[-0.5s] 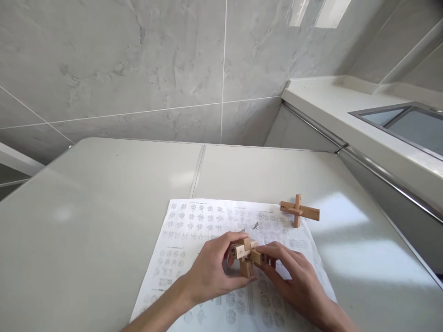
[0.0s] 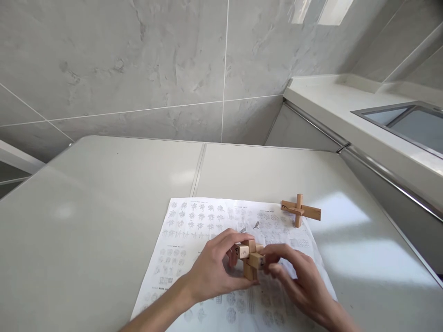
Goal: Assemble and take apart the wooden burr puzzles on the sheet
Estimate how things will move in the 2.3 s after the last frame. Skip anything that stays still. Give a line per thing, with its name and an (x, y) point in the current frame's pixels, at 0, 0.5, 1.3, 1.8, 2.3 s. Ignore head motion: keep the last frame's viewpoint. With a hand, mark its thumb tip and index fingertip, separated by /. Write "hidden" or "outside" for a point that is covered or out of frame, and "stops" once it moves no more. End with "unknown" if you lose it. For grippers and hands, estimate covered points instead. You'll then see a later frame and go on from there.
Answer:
interlocking wooden burr puzzle: (249, 257) (253, 272) (277, 214) (269, 206) (269, 206)
numbered wooden puzzle stick: (257, 261) (260, 278) hidden hidden hidden
left hand: (262, 289)/(257, 244) (263, 307)/(263, 254) (244, 249)/(246, 233) (243, 248)/(247, 239) (240, 247)/(243, 245)
right hand: (268, 260)/(261, 255) (266, 265)/(268, 293) (287, 217)/(280, 228) (269, 231)/(274, 245) (271, 225)/(271, 241)

